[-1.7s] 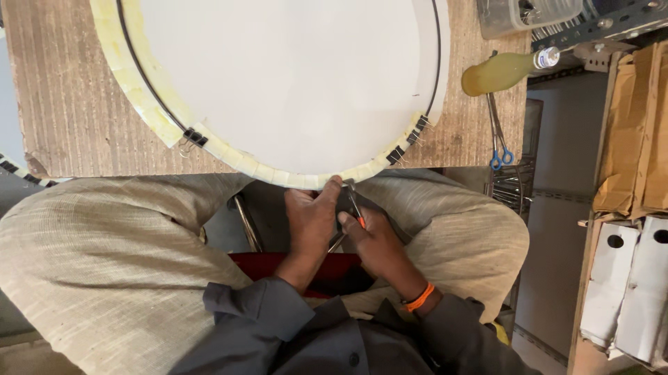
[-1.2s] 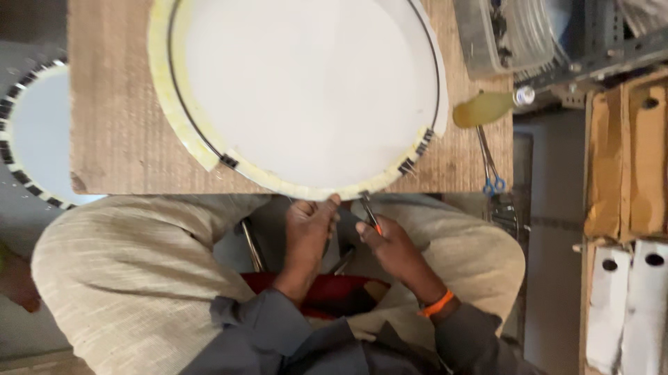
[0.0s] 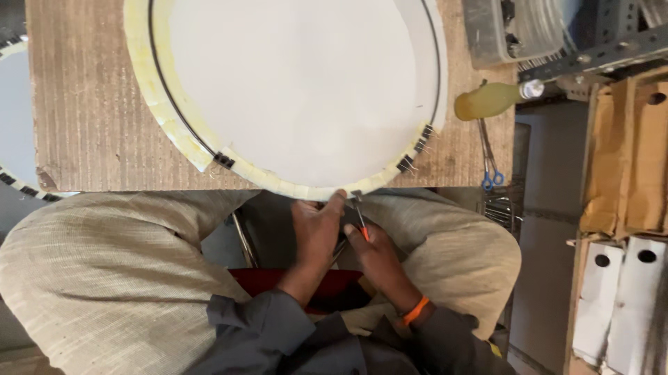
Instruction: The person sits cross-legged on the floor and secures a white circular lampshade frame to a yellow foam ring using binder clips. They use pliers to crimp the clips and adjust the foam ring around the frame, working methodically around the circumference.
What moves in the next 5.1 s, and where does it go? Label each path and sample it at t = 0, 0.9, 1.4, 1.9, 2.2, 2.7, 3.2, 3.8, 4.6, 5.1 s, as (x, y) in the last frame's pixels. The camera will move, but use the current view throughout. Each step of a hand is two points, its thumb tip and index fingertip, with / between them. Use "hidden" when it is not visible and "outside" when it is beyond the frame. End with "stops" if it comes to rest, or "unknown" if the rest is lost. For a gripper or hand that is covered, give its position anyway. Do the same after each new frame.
white round sheet on wire ring with yellow edge and clips: (291, 65) (298, 63) (291, 64) (305, 63) (301, 68) (295, 69) (295, 74) (302, 68) (300, 64) (311, 73)
orange-handled pliers: (362, 222) (374, 218) (370, 218) (375, 217) (377, 218) (366, 223) (363, 223) (370, 221) (362, 219) (374, 216)
left hand: (343, 195)/(344, 211) (345, 193)/(344, 208) (343, 191)/(343, 209) (342, 187)/(343, 208) (342, 190)/(341, 211) (342, 193)/(343, 205) (340, 193)/(343, 209) (345, 190)/(343, 217) (339, 189)/(340, 210) (329, 186)/(332, 202)
right hand: (349, 226)/(343, 230) (364, 231)/(354, 217) (358, 228)/(358, 243) (363, 223)/(367, 237) (365, 226)/(357, 229) (354, 233)/(353, 209) (354, 236)/(347, 209) (356, 228)/(350, 217) (349, 230)/(348, 238) (359, 223)/(363, 233)

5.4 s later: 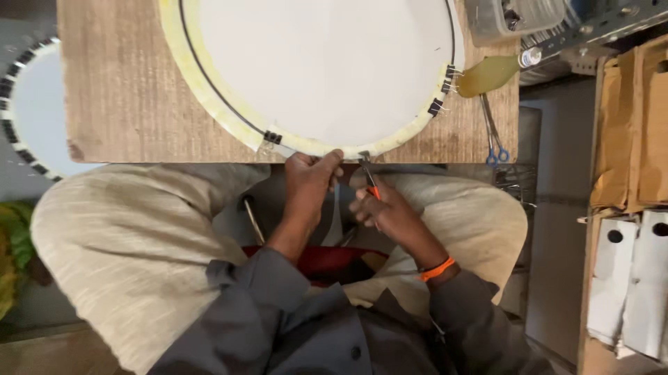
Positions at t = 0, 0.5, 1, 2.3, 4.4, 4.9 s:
white round sheet on wire ring with yellow edge and clips: (316, 36) (277, 34) (338, 87) (338, 64) hidden (345, 108)
orange-handled pliers: (373, 182) (322, 167) hidden (382, 200) hidden hidden
left hand: (338, 156)/(339, 173) (292, 141)/(287, 148) (304, 167)/(298, 177) (362, 170)/(359, 185) unknown
right hand: (358, 193)/(354, 185) (300, 180)/(295, 163) (301, 204)/(294, 202) (370, 206)/(368, 216) unknown

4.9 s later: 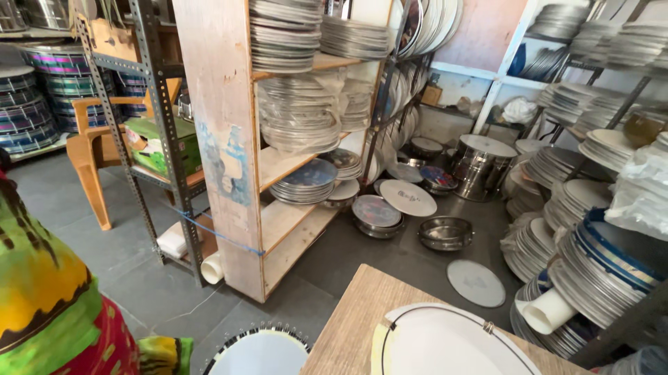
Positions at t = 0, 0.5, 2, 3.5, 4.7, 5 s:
white round sheet on wire ring with yellow edge and clips: (457, 365) (437, 297) (458, 318) (451, 319) (451, 314) (450, 313)
right hand: (412, 349)/(397, 354) outside outside outside outside outside

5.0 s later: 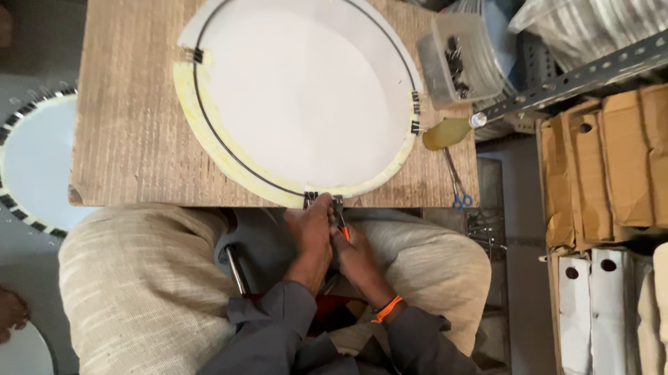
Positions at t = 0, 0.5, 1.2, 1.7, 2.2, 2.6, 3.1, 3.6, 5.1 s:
white round sheet on wire ring with yellow edge and clips: (303, 91) (305, 97) (304, 94) (303, 91) (301, 100) (299, 100) (292, 105) (294, 99) (277, 96)
orange-handled pliers: (342, 223) (349, 223) (339, 221) (339, 221) (335, 229) (334, 228) (338, 231) (333, 228) (324, 218)
left hand: (329, 196)/(329, 208) (317, 192)/(315, 197) (319, 190)/(318, 195) (318, 189)/(315, 192) (318, 199)/(316, 203) (315, 196)/(311, 199) (308, 196)/(306, 196) (310, 195)/(305, 193) (301, 192)/(298, 203)
right hand: (334, 229)/(329, 237) (339, 231)/(338, 235) (325, 235)/(330, 220) (328, 231)/(330, 223) (326, 246)/(324, 233) (322, 234)/(325, 250) (327, 238)/(321, 235) (322, 236)/(319, 242) (314, 229)/(308, 219)

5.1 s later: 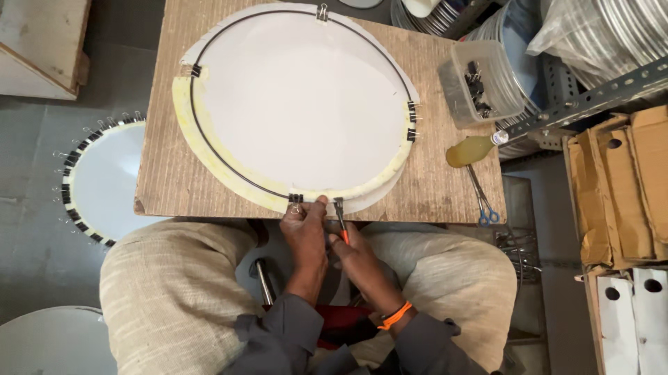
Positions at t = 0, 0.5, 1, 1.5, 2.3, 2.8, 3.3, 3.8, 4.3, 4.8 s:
white round sheet on wire ring with yellow edge and clips: (300, 105) (294, 98) stops
left hand: (321, 199)/(318, 210) (330, 196)/(328, 205) (323, 187)/(321, 198) (328, 185)/(329, 201) (325, 183)/(329, 199) (324, 186)/(325, 199) (325, 185)/(325, 196) (330, 190)/(331, 200) (329, 189)/(329, 200) (327, 186)/(327, 196)
right hand: (333, 236)/(327, 226) (335, 231)/(326, 231) (340, 227)/(336, 225) (332, 226)/(326, 227) (335, 220)/(334, 229) (337, 229)/(330, 225) (349, 230)/(341, 235) (344, 224)/(339, 230) (335, 221)/(331, 222) (341, 224)/(334, 214)

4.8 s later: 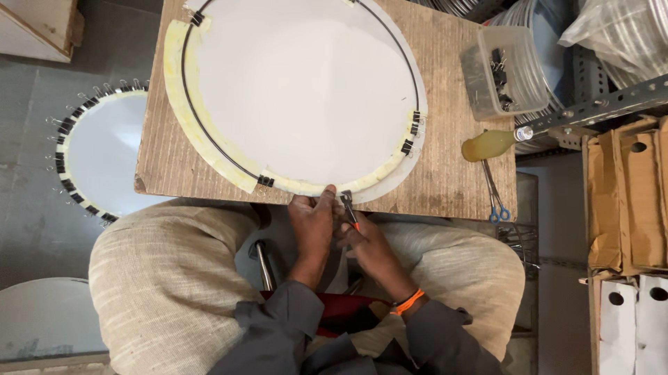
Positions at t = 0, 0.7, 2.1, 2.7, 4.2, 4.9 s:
right hand: (344, 227)/(337, 216) (338, 222)/(331, 222) (339, 220)/(333, 218) (343, 224)/(339, 227) (339, 233)/(332, 231) (334, 230)/(327, 230)

